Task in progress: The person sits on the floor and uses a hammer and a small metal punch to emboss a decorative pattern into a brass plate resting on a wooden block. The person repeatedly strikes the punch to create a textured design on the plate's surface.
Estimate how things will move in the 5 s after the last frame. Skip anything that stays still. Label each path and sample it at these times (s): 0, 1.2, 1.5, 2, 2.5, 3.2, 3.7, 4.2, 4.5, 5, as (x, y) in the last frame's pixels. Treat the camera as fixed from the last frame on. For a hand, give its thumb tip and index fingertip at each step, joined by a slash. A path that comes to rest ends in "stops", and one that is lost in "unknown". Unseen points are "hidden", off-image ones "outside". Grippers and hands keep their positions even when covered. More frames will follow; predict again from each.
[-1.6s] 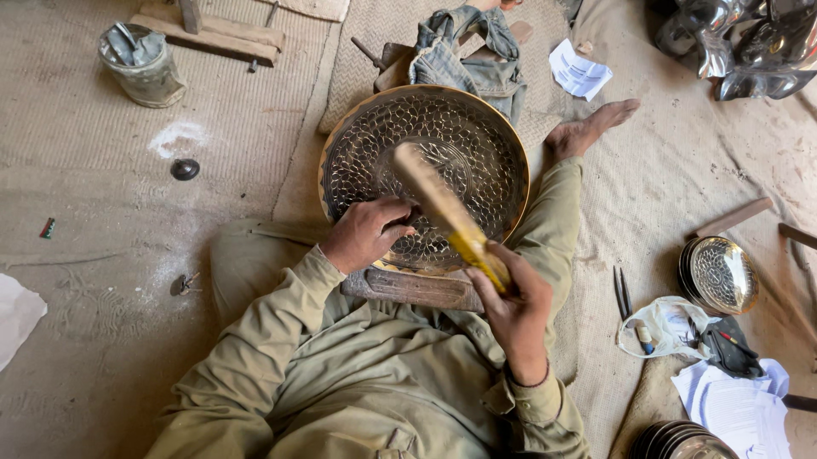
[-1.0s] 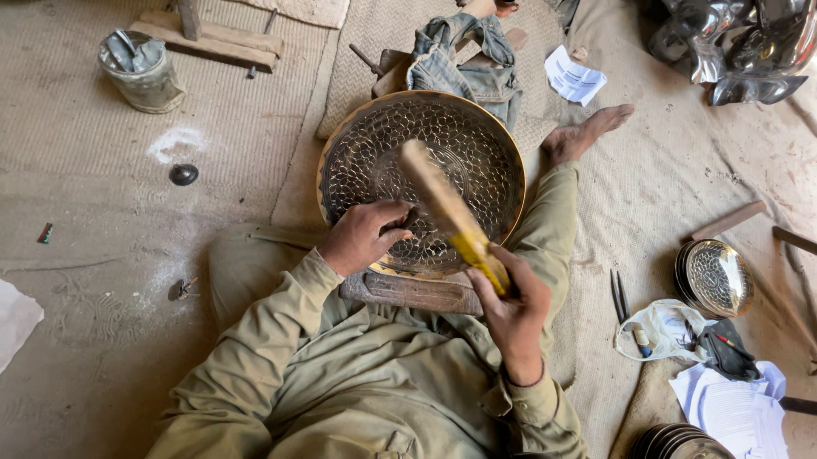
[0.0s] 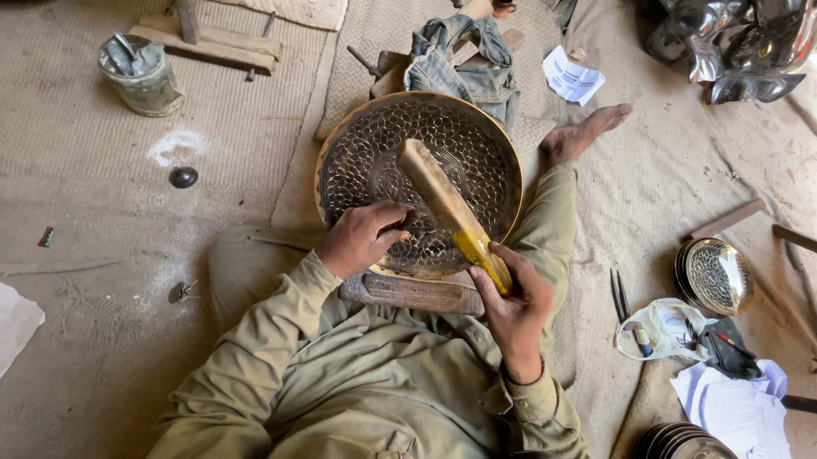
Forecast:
wooden mallet stick with yellow tape: (454, 214) (464, 240) (473, 229) (463, 229) (457, 230) (459, 227) (466, 223) (456, 222) (457, 224) (451, 227)
right hand: (473, 268)/(495, 245) (493, 296)/(508, 276) (497, 287)/(512, 266) (484, 280)/(501, 265) (478, 281)/(490, 263) (481, 278)/(496, 263) (487, 272)/(505, 260) (478, 276)/(493, 262) (481, 274)/(496, 260) (474, 277)/(488, 261)

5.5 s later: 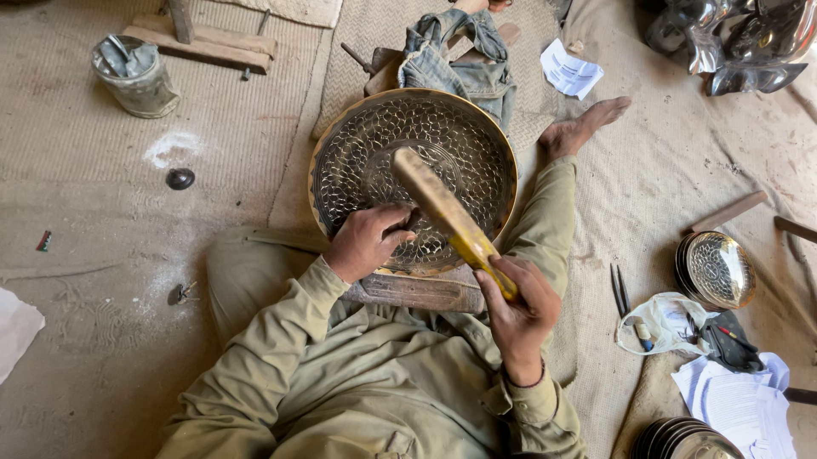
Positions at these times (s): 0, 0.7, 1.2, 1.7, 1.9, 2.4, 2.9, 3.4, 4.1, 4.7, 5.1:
wooden mallet stick with yellow tape: (454, 221) (465, 218) (479, 223) (464, 221) (446, 232) (450, 223) (456, 213) (447, 224) (448, 224) (446, 228) (453, 222)
small metal punch: (412, 219) (414, 220) (386, 212) (406, 219) stops
left hand: (415, 236)/(413, 209) (415, 237)/(413, 213) (403, 226)/(393, 211) (412, 237)/(401, 219) stops
right hand: (478, 270)/(495, 259) (487, 270)/(506, 260) (505, 282)/(526, 271) (495, 276)/(505, 261) (476, 279)/(487, 263) (477, 270)/(491, 257) (484, 263)/(500, 254) (473, 272)/(485, 259) (476, 271)/(490, 258) (473, 278)/(488, 266) (483, 274)/(497, 256)

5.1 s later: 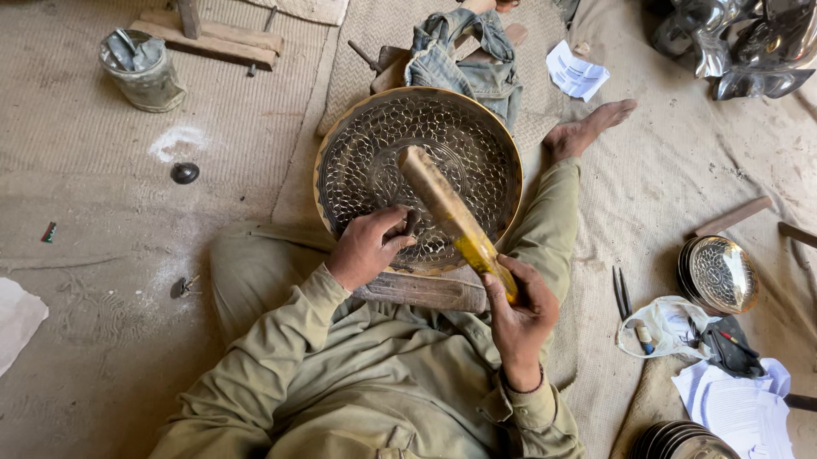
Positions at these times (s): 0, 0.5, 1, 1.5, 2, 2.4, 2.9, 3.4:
wooden mallet stick with yellow tape: (457, 222) (458, 219) (450, 224) (457, 220) (473, 208) (461, 215) (472, 208) (467, 207)
right hand: (486, 275)/(501, 257) (483, 268)/(497, 257) (478, 273)/(490, 260) (486, 266)/(499, 255) (501, 260)/(513, 249) (490, 261)/(502, 250) (500, 259)/(514, 249) (490, 262)/(505, 250)

